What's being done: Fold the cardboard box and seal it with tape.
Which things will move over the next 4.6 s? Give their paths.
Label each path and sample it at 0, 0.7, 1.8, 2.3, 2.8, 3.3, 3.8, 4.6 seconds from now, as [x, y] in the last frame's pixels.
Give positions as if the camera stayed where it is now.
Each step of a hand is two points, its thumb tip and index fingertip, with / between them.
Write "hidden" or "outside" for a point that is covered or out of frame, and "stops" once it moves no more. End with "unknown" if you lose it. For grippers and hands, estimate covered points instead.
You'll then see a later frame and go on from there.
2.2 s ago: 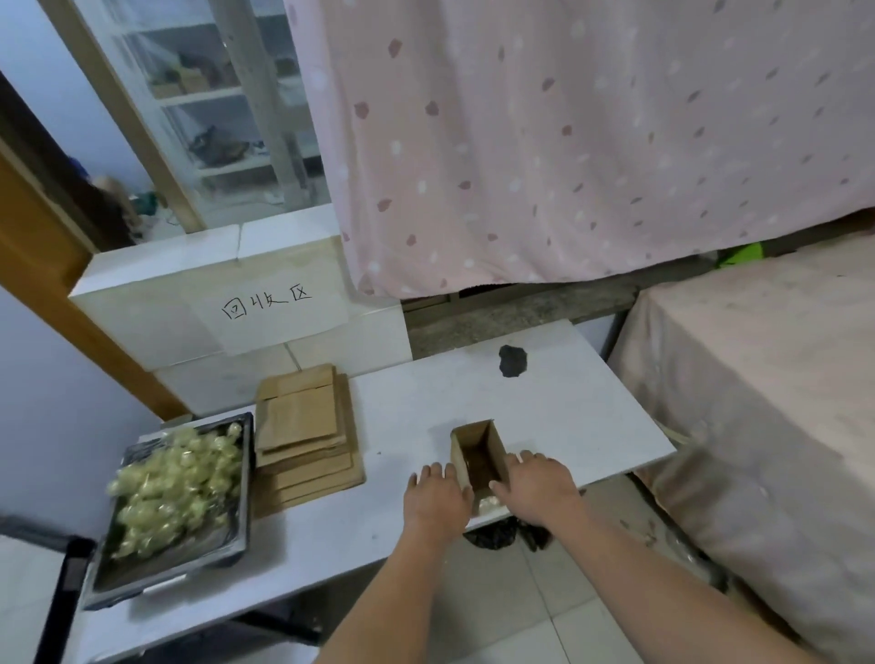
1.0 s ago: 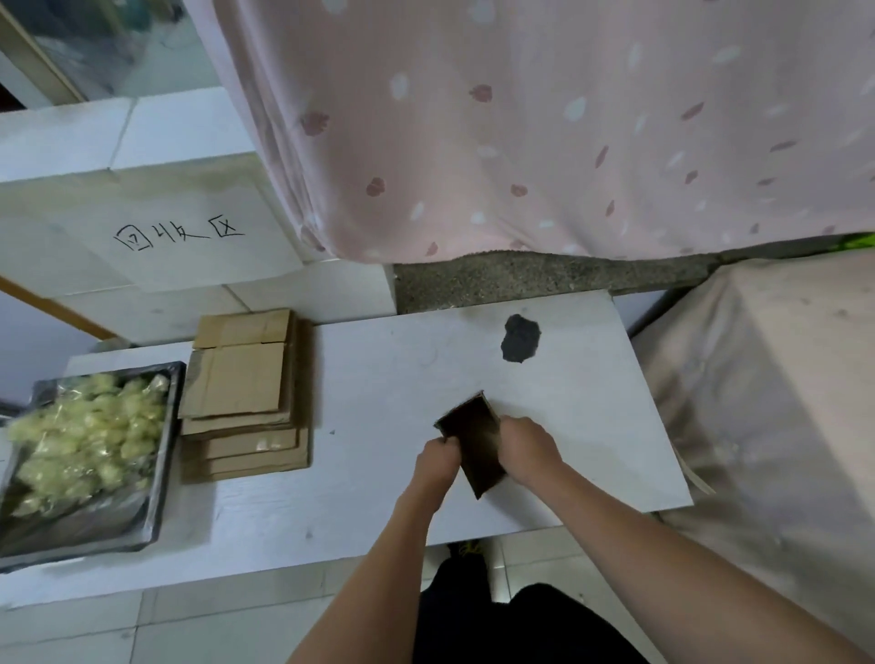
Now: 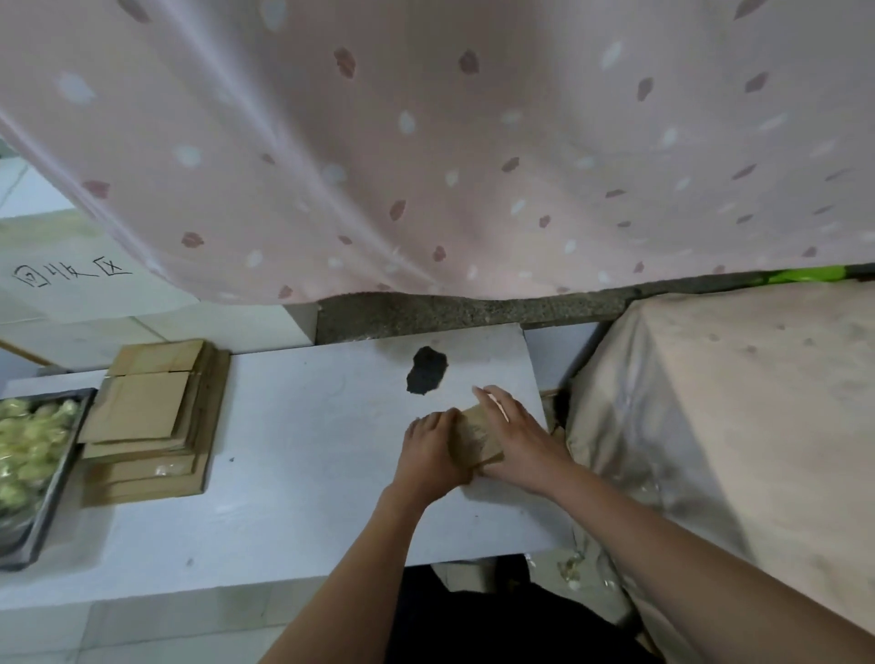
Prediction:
small brown cardboard box: [474, 438] [495, 466] [495, 466] [492, 470] [493, 475] [486, 470] stops
left hand: [475, 469]/[456, 412] [511, 479]/[473, 433] [512, 477]/[471, 432] [511, 476]/[471, 443] [511, 482]/[474, 433] [506, 485]/[470, 440] stops
right hand: [477, 463]/[477, 388] [490, 456]/[489, 439] [493, 455]/[482, 439] [485, 449]/[485, 452] [484, 439]/[484, 442] [479, 446]/[490, 442] [481, 443]/[487, 440] [485, 442]/[491, 455]

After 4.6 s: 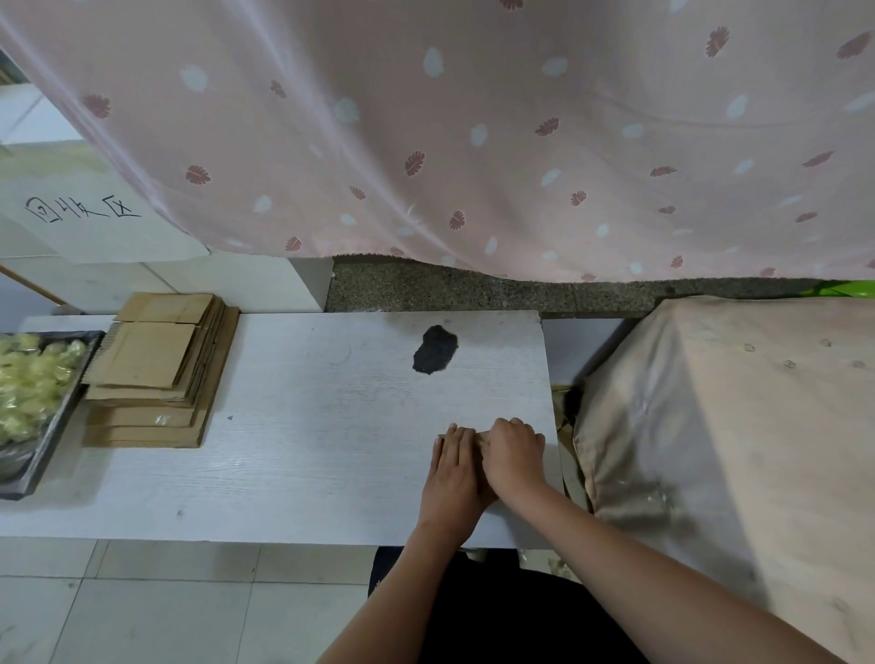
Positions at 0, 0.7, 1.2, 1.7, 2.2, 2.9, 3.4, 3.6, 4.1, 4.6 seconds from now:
small brown cardboard box: [481, 463] [479, 465] [482, 462] [482, 462] [482, 463] [498, 458] [486, 454] [483, 443] [496, 470] [481, 469]
left hand: [499, 473]/[468, 426] [493, 472]/[472, 425] [501, 472]/[466, 424] [485, 470]/[471, 425] [504, 476]/[467, 425] [503, 485]/[467, 422] [477, 452]/[470, 409] [473, 432]/[462, 382] [485, 508]/[486, 424] [497, 491]/[466, 425]
right hand: [486, 429]/[491, 444] [487, 430]/[488, 440] [493, 433]/[496, 445] [491, 430]/[486, 438] [490, 430]/[496, 438] [498, 425]/[505, 402] [505, 475]/[505, 398] [490, 426]/[512, 401] [509, 456]/[511, 482] [482, 469]/[480, 445]

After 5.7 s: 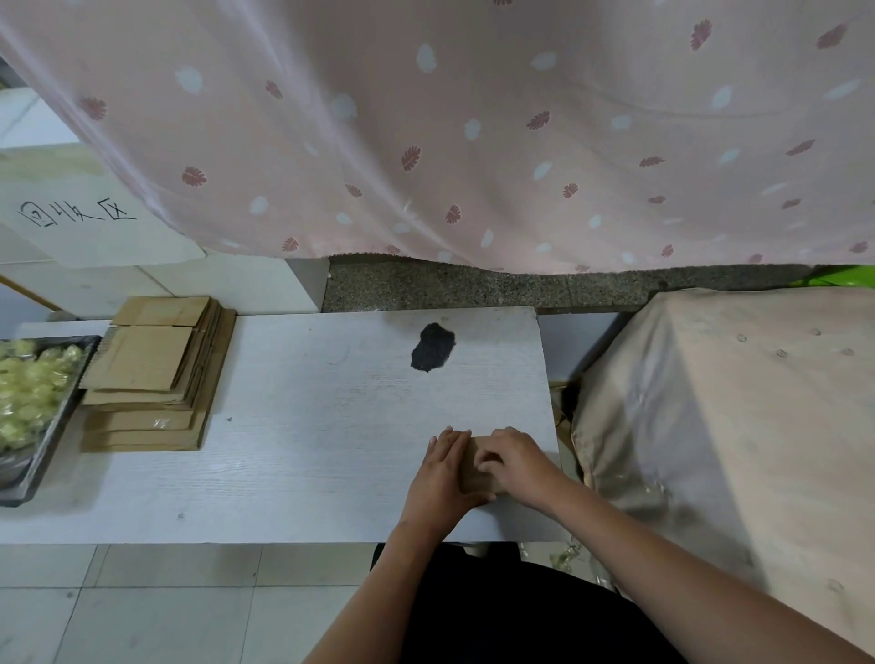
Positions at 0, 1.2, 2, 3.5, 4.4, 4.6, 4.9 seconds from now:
small brown cardboard box: [476, 465] [506, 434] [490, 455] [504, 446] stops
piece of clear packing tape: hidden [519, 409] [506, 435] [531, 435] [513, 443] [509, 450] [515, 455]
left hand: [494, 489]/[465, 427] [506, 466]/[500, 399] [461, 485]/[466, 436] [511, 459]/[482, 409] stops
right hand: [483, 462]/[478, 462] [534, 395]/[516, 395] [508, 415]/[502, 400] [531, 440]/[538, 422] [519, 441]/[523, 438] [512, 446]/[520, 446] [512, 443]/[498, 424]

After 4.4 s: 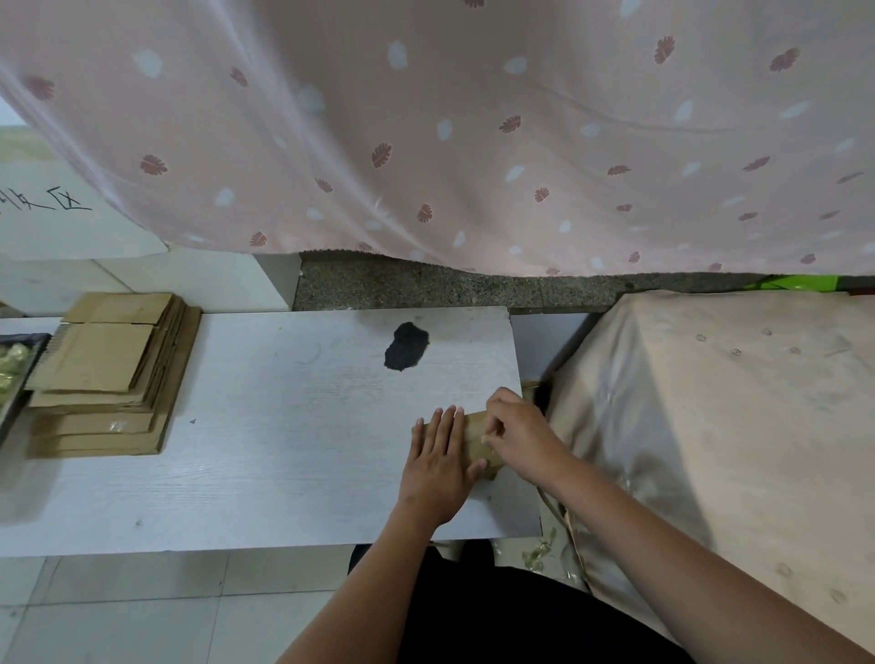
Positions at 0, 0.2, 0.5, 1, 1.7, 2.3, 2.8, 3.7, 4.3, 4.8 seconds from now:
small brown cardboard box: [476, 444] [474, 443] [475, 441] [478, 444] [477, 445] [490, 421] [473, 438] [476, 436] [478, 435] [471, 436]
piece of clear packing tape: [485, 441] [481, 448] [487, 453] [517, 435] [526, 431] [519, 411] [501, 436] [485, 439] [490, 429] [451, 387]
left hand: [482, 456]/[454, 408] [482, 456]/[455, 408] [481, 457]/[454, 408] [482, 458]/[455, 408] [469, 474]/[459, 405] [482, 455]/[474, 394] [442, 471]/[446, 411] [487, 453]/[452, 399] [488, 450]/[453, 398] [383, 417]/[355, 389]
right hand: [490, 439]/[495, 436] [484, 445]/[492, 444] [484, 441]/[470, 423] [528, 433]/[540, 432] [526, 440]/[521, 433] [513, 418]/[517, 406] [498, 439]/[526, 420] [475, 455]/[466, 425] [482, 437]/[477, 405] [454, 393]/[440, 368]

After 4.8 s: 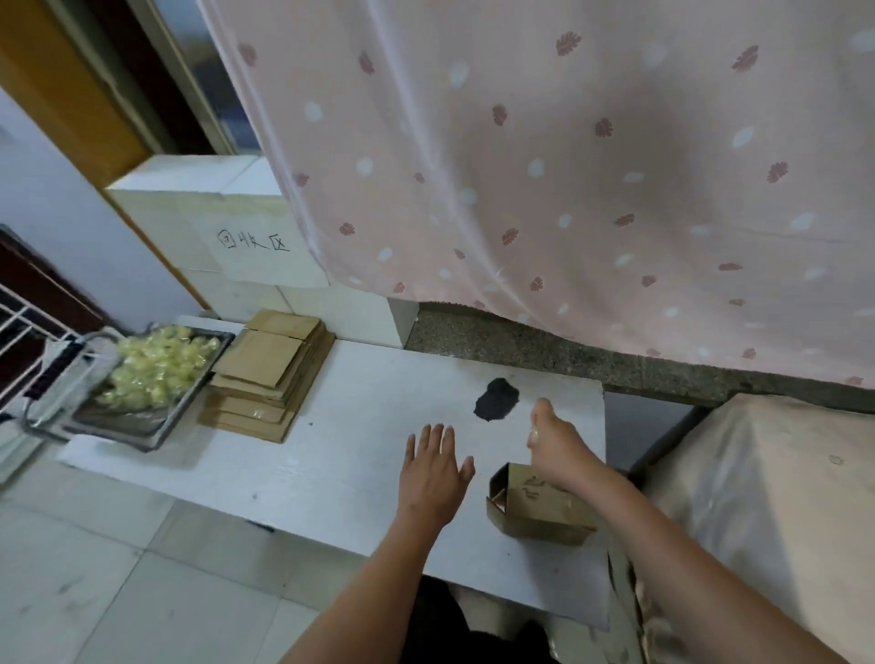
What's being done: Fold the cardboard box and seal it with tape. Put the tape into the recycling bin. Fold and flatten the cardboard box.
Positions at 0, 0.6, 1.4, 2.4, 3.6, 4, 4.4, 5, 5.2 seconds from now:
piece of clear packing tape: [533, 438] [297, 440] [114, 399] hidden hidden hidden hidden hidden hidden
left hand: [467, 452]/[447, 423] [237, 460]/[222, 452] [31, 442]/[36, 444] [29, 401]/[35, 405] [116, 419]/[141, 405] [225, 476]/[243, 456] [339, 503]/[348, 478] [486, 472]/[482, 462] [494, 471]/[492, 467]
right hand: [535, 444]/[526, 419] [285, 449]/[289, 409] [106, 401]/[116, 382] [116, 377]/[104, 375] [136, 426]/[178, 419] [243, 481]/[292, 473] [356, 514]/[397, 519] [507, 485]/[536, 480] [509, 489]/[541, 461]

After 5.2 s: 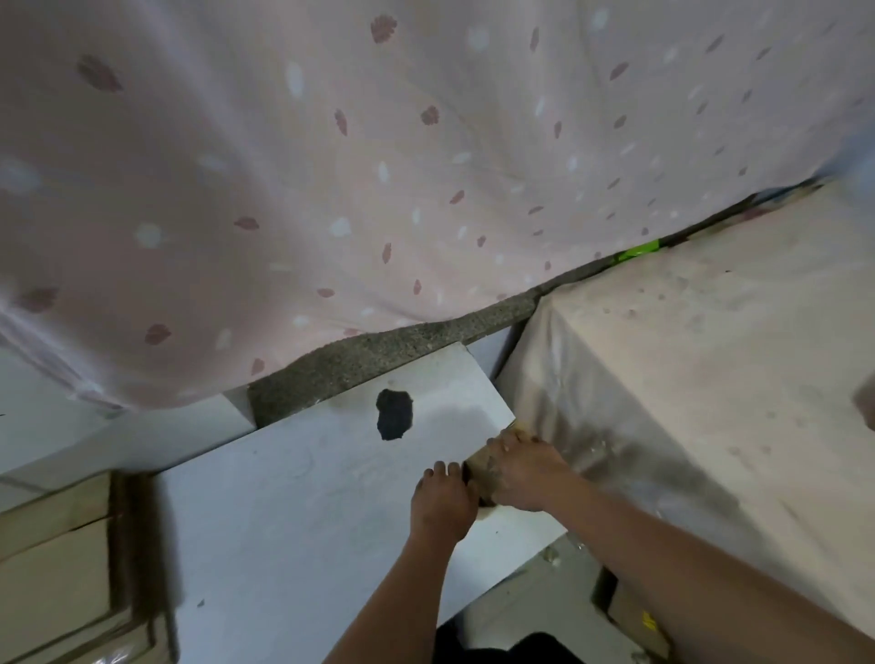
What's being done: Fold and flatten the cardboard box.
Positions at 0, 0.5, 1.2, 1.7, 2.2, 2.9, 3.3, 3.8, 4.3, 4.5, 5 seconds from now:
small brown cardboard box: [489, 468] [492, 466] [432, 438] [446, 461] [446, 458] [453, 451] [453, 416] [463, 457] [460, 481] [470, 478] [471, 470]
left hand: [465, 477]/[454, 475] [451, 464]/[440, 471] [407, 431]/[427, 441] [448, 443]/[441, 468] [423, 461]/[434, 475] [426, 453]/[431, 461] [429, 439]/[428, 434] [442, 472]/[447, 451] [488, 482]/[448, 444] [483, 506]/[469, 441] [465, 473]/[445, 447]
right hand: [492, 483]/[493, 439] [504, 482]/[468, 442] [458, 464]/[458, 401] [455, 438]/[465, 431] [480, 424]/[484, 439] [477, 442]/[485, 402] [496, 383]/[482, 378] [512, 452]/[505, 446] [496, 498]/[501, 492] [514, 501]/[518, 506] [486, 474]/[487, 439]

